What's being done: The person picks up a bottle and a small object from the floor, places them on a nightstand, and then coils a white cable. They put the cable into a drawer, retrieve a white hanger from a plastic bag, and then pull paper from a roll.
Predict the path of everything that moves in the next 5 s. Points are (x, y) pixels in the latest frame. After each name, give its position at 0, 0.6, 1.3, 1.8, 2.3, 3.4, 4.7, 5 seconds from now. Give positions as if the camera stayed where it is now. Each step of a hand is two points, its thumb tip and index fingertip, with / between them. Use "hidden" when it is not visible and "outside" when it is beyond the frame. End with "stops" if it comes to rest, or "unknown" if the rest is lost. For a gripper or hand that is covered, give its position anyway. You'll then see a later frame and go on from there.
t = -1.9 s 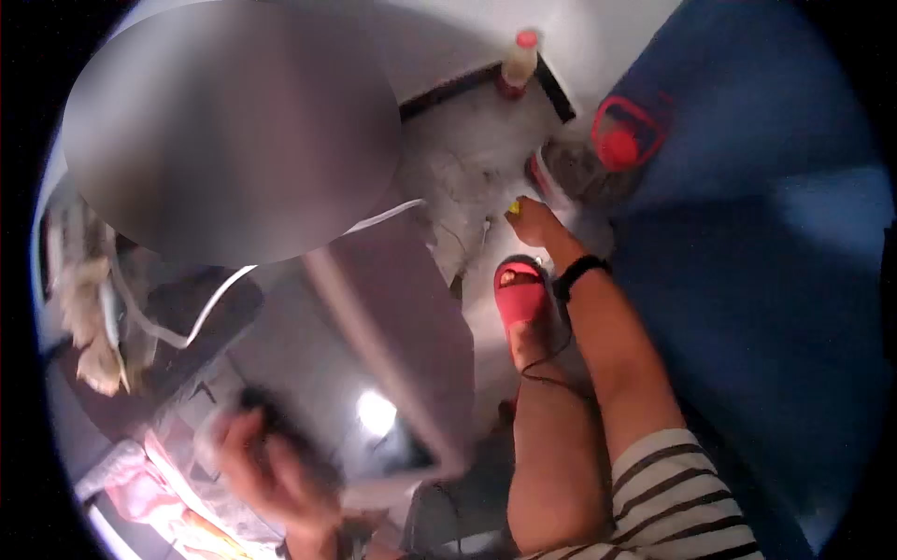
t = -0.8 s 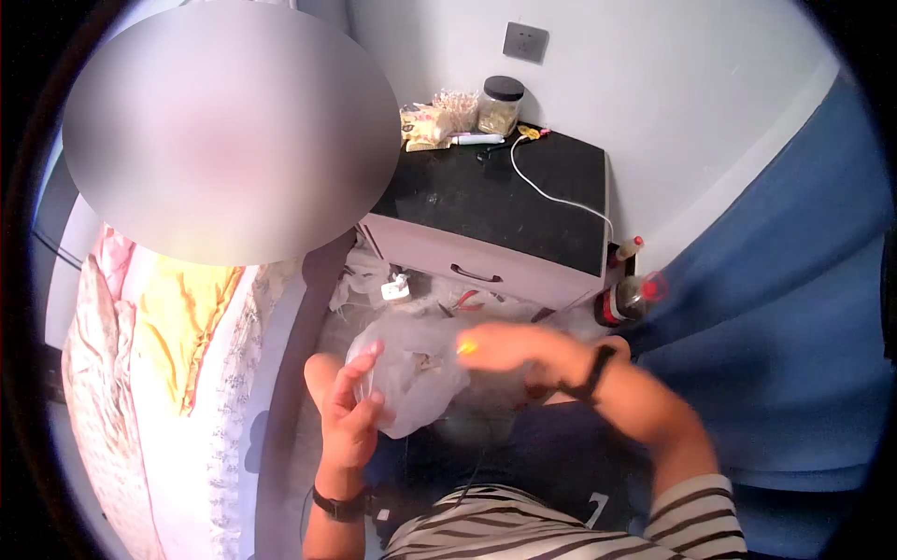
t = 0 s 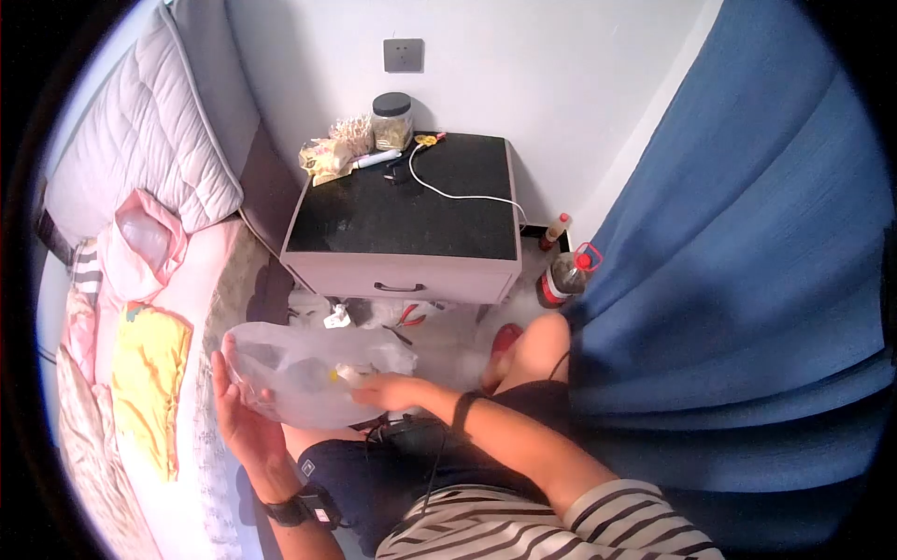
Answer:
translucent white plastic bag: (311, 375) (424, 310) (419, 254) (420, 251) (425, 245) stops
large plastic jug with red handle: (565, 277) (565, 277) (563, 273) (559, 258) (558, 243) (569, 231) (557, 232) (559, 232)
small red-capped bottle: (555, 231) (555, 231) (555, 231) (555, 231) (555, 231) (513, 214) (517, 196) (517, 196)
left hand: (229, 386)/(216, 344) (416, 252)/(412, 218) (474, 241)/(473, 223) (474, 242)/(473, 223) (473, 246)/(471, 227) (467, 253)/(454, 241) (471, 248)/(464, 234) (469, 251)/(460, 237)
right hand: (356, 399)/(365, 401) (609, 219)/(605, 216) (579, 243)/(589, 241) (576, 225)/(575, 229) (573, 218)/(575, 223) (512, 213)/(514, 215) (572, 201)/(580, 206) (573, 197)/(580, 199)

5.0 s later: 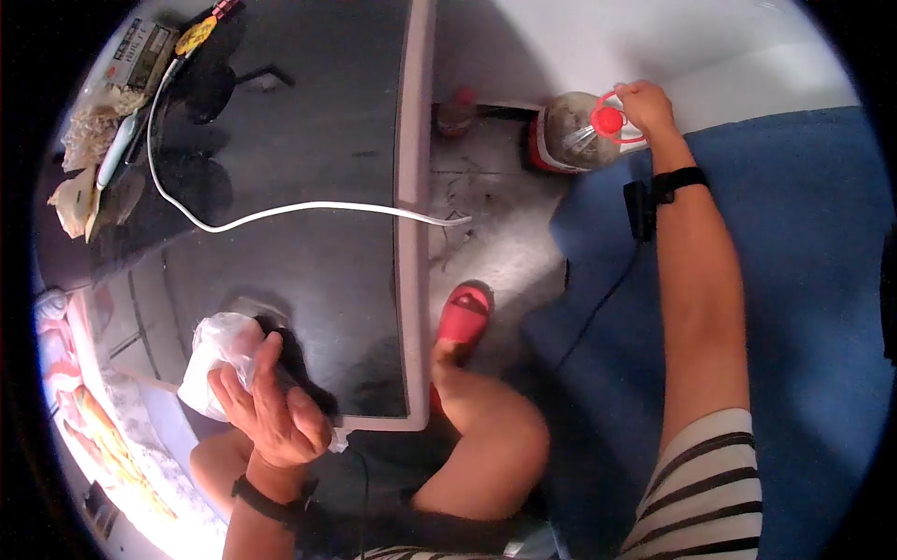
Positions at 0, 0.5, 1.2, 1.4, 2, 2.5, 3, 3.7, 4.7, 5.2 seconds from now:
translucent white plastic bag: (217, 357) (218, 358) (219, 355) (216, 366) (232, 421) (228, 482) (227, 498) stops
small red-capped bottle: (455, 113) (454, 107) (501, 115) (513, 124) stops
white cable: (224, 227) (224, 227) (224, 227) (224, 227) (224, 224) (206, 264) (284, 436) hidden outside outside
left hand: (289, 394)/(265, 339) (294, 393)/(271, 342) (289, 391)/(262, 338) (290, 387)/(271, 336) (220, 495)/(197, 475) (173, 540)/(161, 526) (207, 559)/(197, 552) outside unknown
right hand: (616, 82)/(629, 87) (459, 99)/(455, 92) (525, 113)/(527, 93) (541, 140)/(553, 110) (402, 294)/(423, 249) (338, 327)/(338, 295) unknown

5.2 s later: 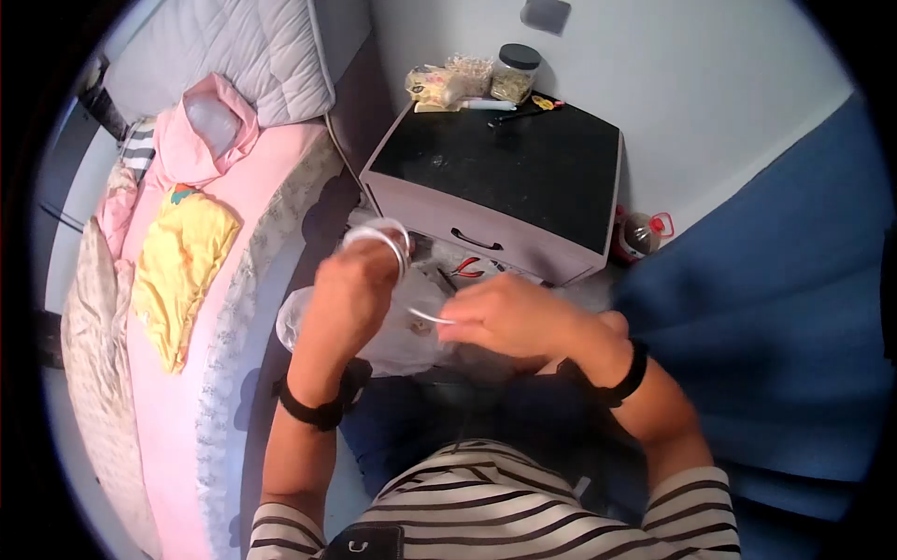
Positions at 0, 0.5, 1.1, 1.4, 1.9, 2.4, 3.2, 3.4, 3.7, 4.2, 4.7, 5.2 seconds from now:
white cable: (390, 244) (417, 304) (485, 322) (524, 334) (582, 338) (593, 342) (438, 240) (433, 235) (433, 235) (433, 235) hidden hidden
nightstand drawer with black handle: (478, 235) (478, 235) (478, 235) (478, 235) (478, 235) (477, 244) (441, 304) (440, 302) (449, 299) (451, 258) (480, 247) (480, 247)
left hand: (390, 271)/(398, 259) (390, 324)/(399, 319) (483, 320)/(496, 323) (503, 346)/(511, 330) (482, 264)/(482, 255) (476, 243)/(481, 247) (457, 315)/(462, 311) (453, 308)/(451, 305) (446, 291)/(435, 287) (474, 274)/(465, 260) (121, 267)/(132, 219) (337, 260)/(335, 252)
right hand: (453, 337)/(452, 329) (456, 348)/(457, 343) (510, 287)/(479, 307) (529, 294)/(504, 309) (587, 311)/(568, 324) (609, 317)/(586, 334) (457, 231)/(459, 248) (454, 229)/(464, 232) (482, 245)/(478, 250) (529, 318)/(522, 315) (447, 295)/(448, 292) (440, 300)/(443, 302)

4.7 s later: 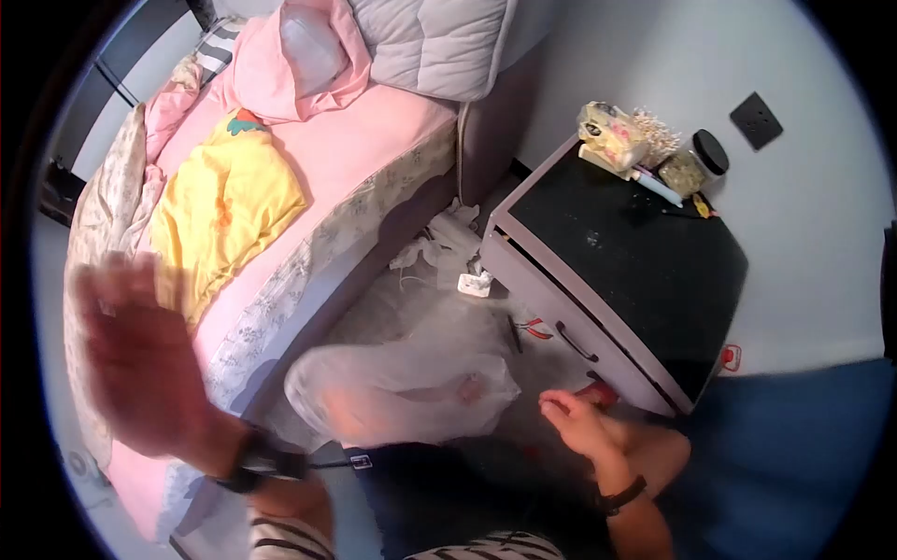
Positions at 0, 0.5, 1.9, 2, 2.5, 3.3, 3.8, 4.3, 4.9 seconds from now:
white wire hanger: hidden hidden (375, 336) (368, 333) (451, 385) (556, 454) (516, 386) (539, 392) (590, 396)
left hand: (85, 367)/(92, 264) (407, 272)/(407, 259) (258, 307)/(268, 306) (290, 307)/(294, 306) (328, 363)/(344, 366) (463, 423)/(503, 406) (421, 422)/(449, 379) (445, 436)/(473, 392) (522, 447)/(537, 444)
right hand: (546, 407)/(544, 398) (525, 391)/(524, 388) (516, 421)/(506, 412) (525, 429)/(515, 420) (564, 447)/(601, 393) (651, 427)/(582, 438) (566, 430)/(542, 440) (595, 437)/(596, 416) (573, 433)/(540, 414)

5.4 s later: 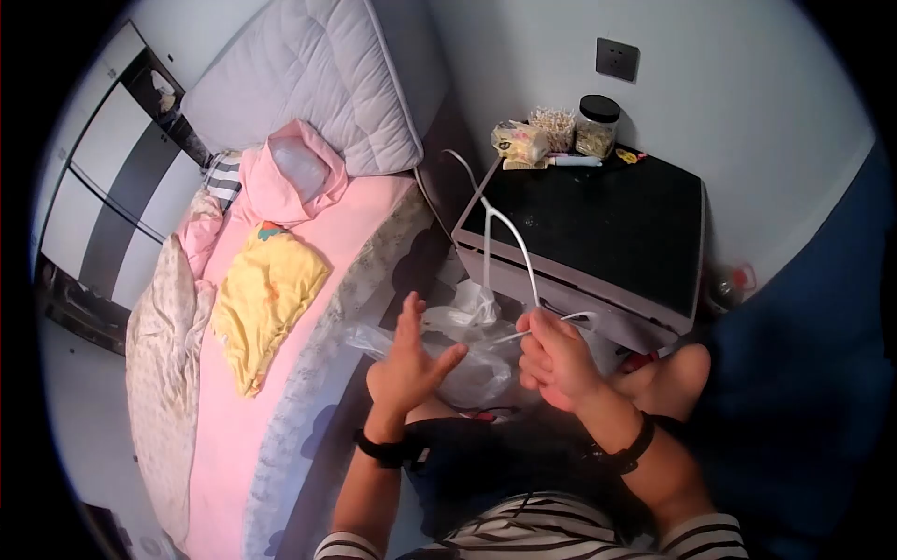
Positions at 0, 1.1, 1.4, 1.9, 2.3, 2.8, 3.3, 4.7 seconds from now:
white wire hanger: (513, 273) (405, 351) (465, 306) (455, 294) (455, 322) (413, 327) (384, 330) (480, 348)
left hand: (455, 346)/(415, 297) (305, 306)/(310, 295) (368, 324)/(348, 286) (380, 330)/(427, 312) (412, 363)/(457, 397) (366, 352)/(419, 394) (359, 348)/(418, 391) (395, 326)/(418, 362)
right hand: (538, 313)/(521, 333) (558, 452)/(522, 457) (606, 368)/(574, 370) (572, 357)/(550, 370) (585, 338)/(580, 360) (524, 392)/(523, 415) (485, 431)/(487, 452) (583, 349)/(560, 347)

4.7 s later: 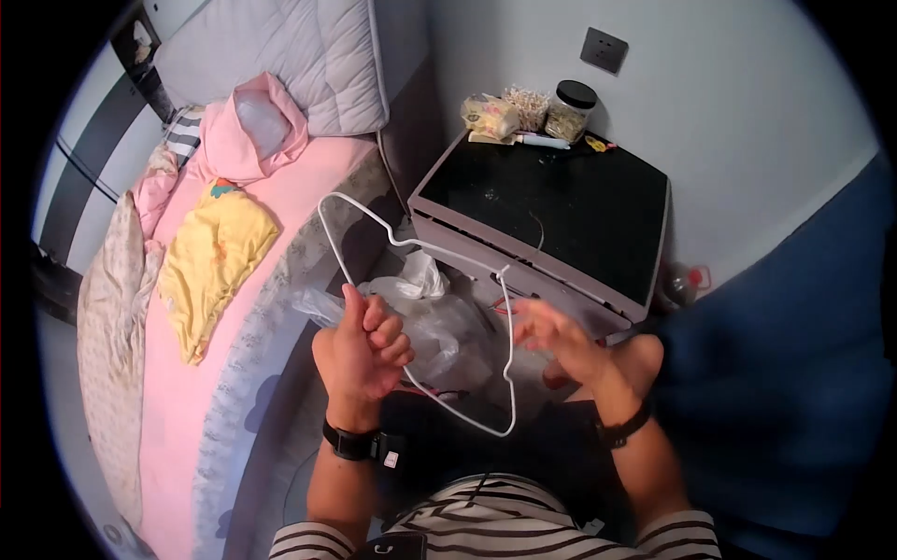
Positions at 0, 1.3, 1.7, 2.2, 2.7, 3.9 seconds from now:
white wire hanger: (435, 315) (444, 364) (439, 303) (499, 260) (510, 288) (506, 318)
left hand: (346, 287)/(368, 327) (334, 303)/(299, 267) (418, 342)/(402, 274) (442, 365)/(376, 282) (401, 323)/(381, 277) (420, 369)/(410, 410)
right hand: (541, 324)/(516, 321) (484, 325)/(478, 339) (472, 275)/(462, 282) (464, 303)/(461, 282) (466, 332)/(473, 295) (459, 401)/(466, 386)

